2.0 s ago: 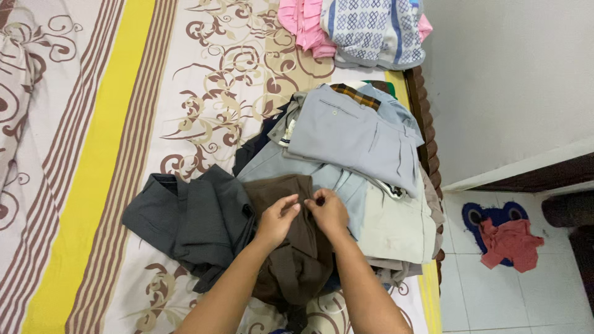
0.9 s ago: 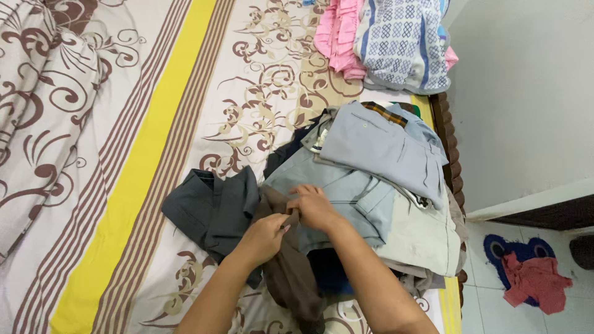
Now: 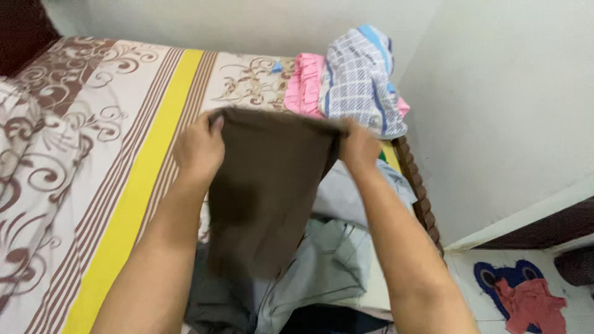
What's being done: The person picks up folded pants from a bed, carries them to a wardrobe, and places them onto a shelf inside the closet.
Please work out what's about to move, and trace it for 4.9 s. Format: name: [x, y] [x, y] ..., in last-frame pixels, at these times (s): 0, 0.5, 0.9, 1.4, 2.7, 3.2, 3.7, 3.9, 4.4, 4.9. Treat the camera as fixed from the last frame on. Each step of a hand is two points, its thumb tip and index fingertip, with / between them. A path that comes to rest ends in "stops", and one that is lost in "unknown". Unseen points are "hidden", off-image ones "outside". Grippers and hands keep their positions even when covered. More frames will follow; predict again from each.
brown pants: [265, 181] [377, 141] [370, 192] [394, 137] [368, 239] [361, 232] [360, 224] [367, 216] [359, 226] [362, 229]
left hand: [219, 119]/[216, 115] [313, 144]/[316, 136] [318, 180]/[321, 180] [331, 140]/[335, 133] [313, 204]/[321, 206] [316, 206]/[316, 205] [325, 202]/[313, 184] [364, 224]/[365, 204] [325, 227]/[303, 211] [312, 252]/[296, 248]
right hand: [348, 133]/[345, 123] [453, 173]/[447, 154] [434, 230]/[436, 232] [475, 166]/[475, 157] [453, 226]/[435, 227] [414, 215]/[410, 218] [403, 208]/[417, 203] [365, 215]/[374, 197] [407, 235]/[422, 227] [362, 258]/[375, 236]

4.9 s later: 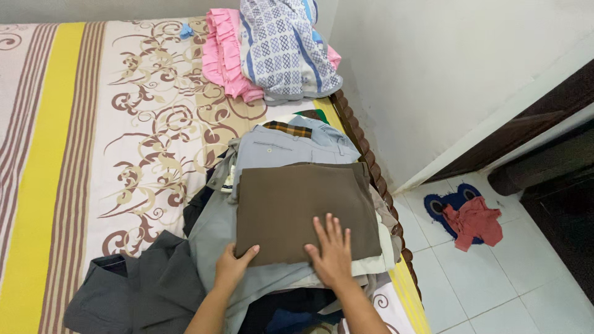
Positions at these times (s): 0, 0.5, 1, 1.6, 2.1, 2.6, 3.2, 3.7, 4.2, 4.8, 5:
brown pants: [304, 212] [304, 215] [307, 224] [305, 228] [323, 239] [331, 154] [310, 201] stops
left hand: [257, 247]/[241, 246] [253, 255]/[253, 249] [264, 274]/[263, 268] [267, 214]/[255, 198] [278, 258]/[305, 257] [261, 213]/[269, 205] [275, 255]/[266, 244] [269, 263]/[265, 261] [276, 242]/[294, 257] [278, 229]/[286, 228] [287, 222]/[289, 229]
right hand: [307, 245]/[317, 218] [342, 237]/[358, 220] [305, 280]/[297, 242] [321, 228]/[323, 217] [326, 195]/[353, 179] [363, 172]/[388, 157] [356, 226]/[352, 230] [362, 237]/[363, 245] [360, 237]/[357, 240] stops

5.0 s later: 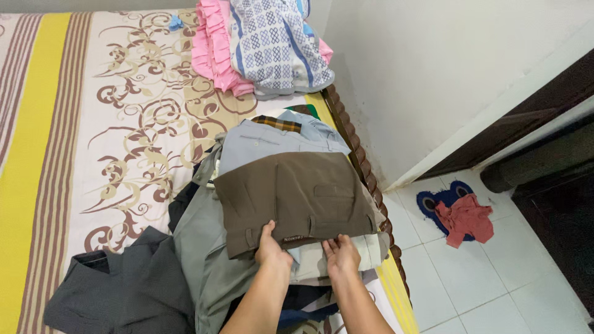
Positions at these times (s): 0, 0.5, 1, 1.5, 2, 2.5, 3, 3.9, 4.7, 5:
brown pants: [295, 201] [292, 203] [296, 218] outside outside hidden hidden hidden hidden hidden
left hand: [271, 219]/[273, 226] [261, 216]/[264, 211] [248, 221]/[256, 222] [327, 288]/[354, 284] outside unknown
right hand: [342, 234]/[341, 234] [342, 212]/[322, 213] [343, 237]/[336, 225] outside outside unknown

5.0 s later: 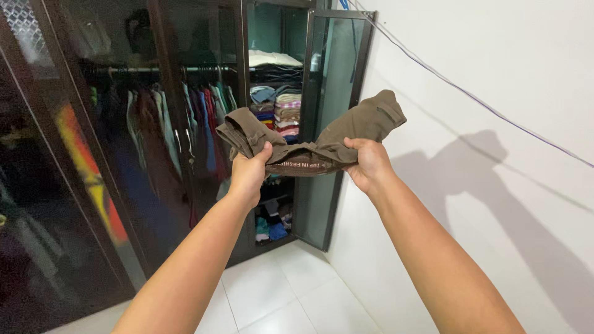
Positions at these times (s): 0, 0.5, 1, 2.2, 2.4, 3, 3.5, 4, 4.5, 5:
brown pants: [311, 153] [291, 130] [290, 97] [281, 58] [278, 52] [270, 33] [261, 54] stops
left hand: [269, 144]/[268, 142] [259, 121]/[260, 122] [263, 90]/[263, 92] [266, 56]/[265, 56] [268, 50]/[266, 48] [260, 31]/[257, 25] [241, 56]/[243, 60] [241, 55]/[242, 56] [240, 53]/[243, 52] [243, 57]/[225, 61]
right hand: [349, 137]/[341, 132] [319, 116]/[314, 114] [317, 83]/[310, 81] [295, 49]/[292, 46] [289, 42]/[288, 38] [280, 33]/[279, 34] [280, 52]/[277, 51] [279, 55]/[277, 53] [282, 58]/[282, 55] [283, 59]/[282, 57]

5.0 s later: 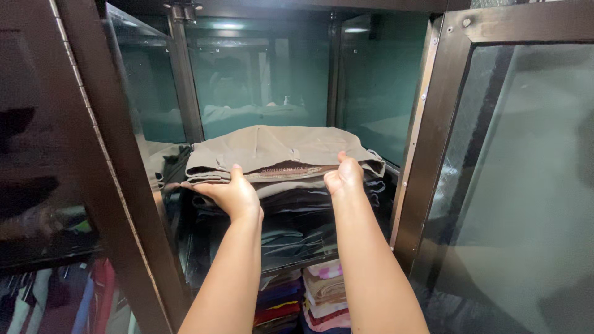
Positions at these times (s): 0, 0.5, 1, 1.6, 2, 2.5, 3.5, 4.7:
brown pants: [283, 154] [289, 153] [285, 150] [280, 149] [278, 149] [276, 148] [270, 151] [277, 160]
left hand: [236, 169]/[187, 182] [270, 180]/[265, 147] [269, 181]/[268, 159] [273, 179]/[263, 156] [267, 181]/[262, 155] [255, 178]/[262, 158] [247, 178]/[256, 161] [254, 163]/[228, 147]
right hand: [342, 153]/[339, 146] [350, 145]/[404, 147] [313, 156]/[318, 152] [284, 174]/[282, 157] [290, 169]/[283, 165] [289, 177]/[280, 156] [321, 169]/[310, 153] [318, 154]/[343, 134]

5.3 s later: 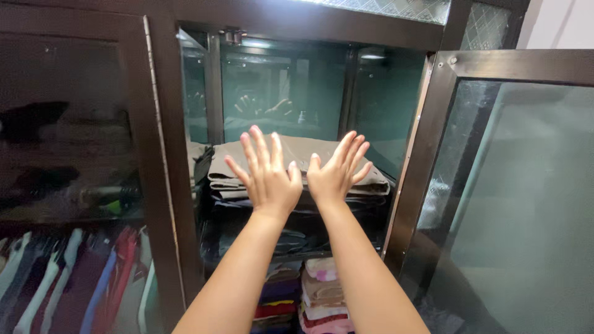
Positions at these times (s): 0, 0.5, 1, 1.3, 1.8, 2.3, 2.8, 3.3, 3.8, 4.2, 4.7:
left hand: [294, 166]/[273, 135] [275, 184]/[271, 133] [199, 279]/[177, 211] outside/[147, 254] outside unknown
right hand: [314, 157]/[355, 133] [309, 174]/[352, 129] [364, 222]/[430, 163] [389, 272]/[460, 191] outside/[418, 280] unknown

